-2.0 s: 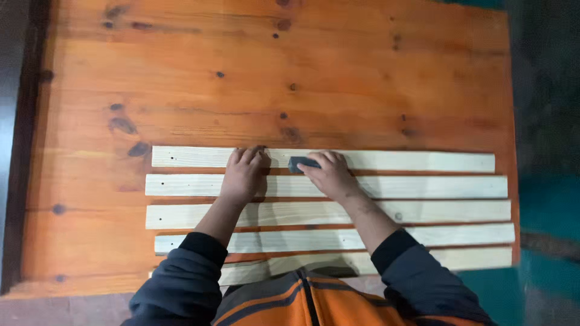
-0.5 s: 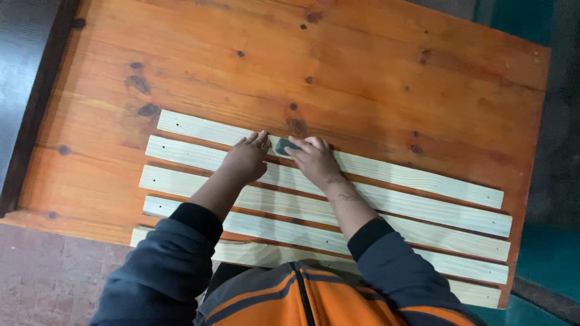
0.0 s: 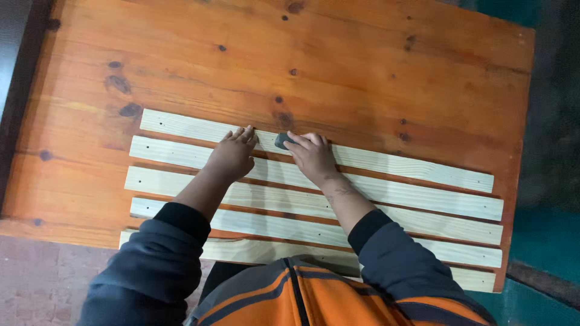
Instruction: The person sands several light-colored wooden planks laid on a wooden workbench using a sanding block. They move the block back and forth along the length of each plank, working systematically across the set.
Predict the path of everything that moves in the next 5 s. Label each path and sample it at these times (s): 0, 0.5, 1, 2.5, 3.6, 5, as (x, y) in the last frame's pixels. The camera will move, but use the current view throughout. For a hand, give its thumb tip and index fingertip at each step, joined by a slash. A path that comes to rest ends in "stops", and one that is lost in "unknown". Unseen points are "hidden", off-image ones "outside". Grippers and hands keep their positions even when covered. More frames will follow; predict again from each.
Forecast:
dark gray sanding block: (292, 143) (303, 145) (306, 150) (301, 151) (306, 149) (330, 151)
left hand: (252, 159)/(256, 138) (274, 171)/(272, 141) (267, 172)/(270, 144) (258, 159)/(272, 142) (264, 159)/(271, 143) (260, 165)/(271, 146)
right hand: (291, 150)/(285, 144) (285, 169)/(287, 144) (306, 156)/(295, 149) (304, 160)/(286, 156) (309, 160)/(293, 154) (334, 160)/(318, 157)

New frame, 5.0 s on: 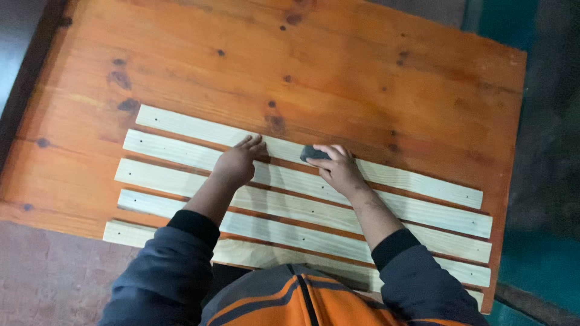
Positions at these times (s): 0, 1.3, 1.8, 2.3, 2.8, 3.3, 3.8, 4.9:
dark gray sanding block: (319, 156) (310, 148) (332, 156) (322, 157) (327, 159) (331, 160) (337, 168) (329, 165)
left hand: (249, 165)/(262, 147) (252, 165)/(261, 143) (282, 173)/(287, 143) (283, 175)/(294, 152) (283, 175)/(293, 153) (277, 169)/(291, 154) (279, 169)/(292, 153) (283, 170)/(292, 153)
right hand: (323, 164)/(307, 160) (313, 159)/(299, 153) (334, 165)/(320, 151) (314, 165)/(309, 150) (321, 165)/(312, 152) (317, 167)/(311, 150) (314, 183)/(317, 161) (323, 174)/(318, 163)

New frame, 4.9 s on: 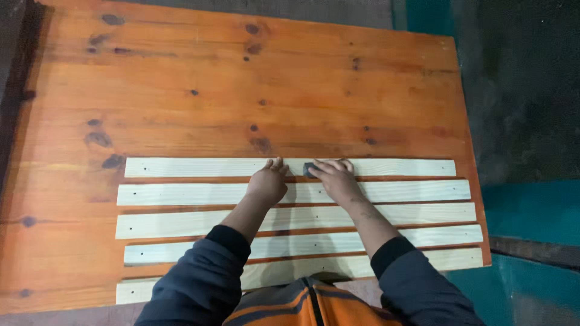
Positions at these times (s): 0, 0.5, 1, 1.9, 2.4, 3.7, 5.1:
left hand: (281, 184)/(284, 167) (290, 186)/(288, 166) (289, 181)/(287, 167) (292, 190)/(295, 169) (287, 185)/(297, 167) stops

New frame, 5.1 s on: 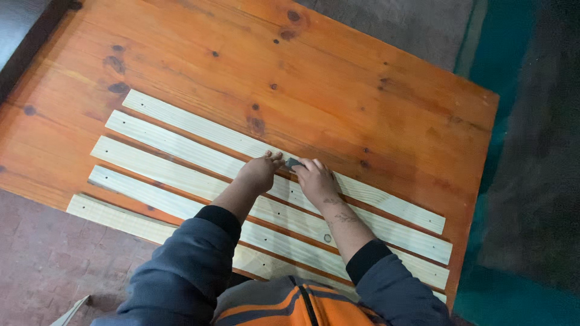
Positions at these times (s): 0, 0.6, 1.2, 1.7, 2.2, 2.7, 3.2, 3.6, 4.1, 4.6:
dark gray sanding block: (303, 168) (304, 170) (310, 165) (304, 164) (313, 168) (321, 171) (322, 173) (323, 178) (316, 175) (323, 176)
left hand: (267, 174)/(281, 163) (266, 174)/(281, 163) (271, 179)/(283, 162) (268, 178)/(283, 162) (268, 178)/(281, 164) (269, 176)/(281, 166) (268, 176)/(282, 165) (272, 177)/(283, 163) (274, 173)/(283, 163) (291, 184)/(298, 165)
right hand: (297, 173)/(295, 170) (300, 173)/(298, 172) (305, 169)/(302, 168) (298, 169)/(295, 167) (309, 173)/(304, 170) (316, 175)/(312, 172) (317, 176)/(312, 173) (317, 181)/(312, 178) (309, 179)/(305, 175) (315, 181)/(312, 179)

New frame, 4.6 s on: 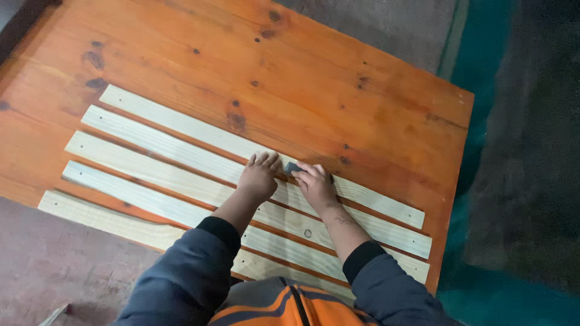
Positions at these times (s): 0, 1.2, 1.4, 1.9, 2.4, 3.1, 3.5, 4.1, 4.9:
dark gray sanding block: (303, 172) (317, 180) (323, 183) (323, 183) (317, 175) (337, 179) (341, 181) (336, 184) (334, 186)
left hand: (271, 180)/(279, 161) (267, 175)/(278, 161) (269, 178)/(279, 162) (267, 184)/(277, 164) (266, 179)/(279, 163) (266, 180)/(277, 164) (268, 183)/(276, 163) (291, 190)/(304, 166) (294, 188)/(305, 172)
right hand: (296, 177)/(293, 174) (308, 183)/(304, 181) (316, 186)/(311, 182) (316, 185)/(311, 182) (311, 177)/(305, 175) (330, 183)/(324, 179) (334, 185)/(329, 181) (323, 192)/(324, 176) (319, 196)/(317, 180)

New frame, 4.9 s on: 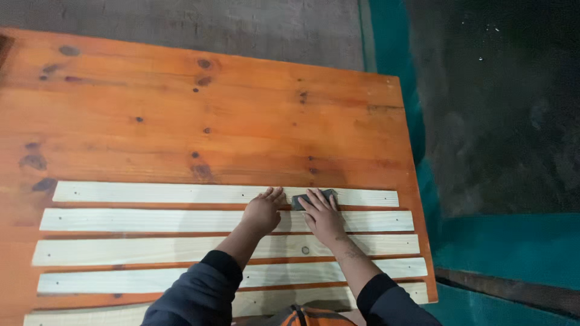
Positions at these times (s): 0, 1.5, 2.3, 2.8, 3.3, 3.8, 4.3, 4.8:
left hand: (279, 214)/(283, 196) (270, 211)/(282, 196) (272, 214)/(281, 198) (280, 213)/(286, 198) (292, 219)/(295, 199) (293, 222)/(297, 198) (290, 222)/(295, 201) (289, 224)/(293, 204)
right hand: (304, 213)/(296, 199) (310, 210)/(304, 200) (302, 212)/(295, 207) (307, 210)/(300, 202) (317, 207)/(314, 203) (313, 205)/(308, 200) stops

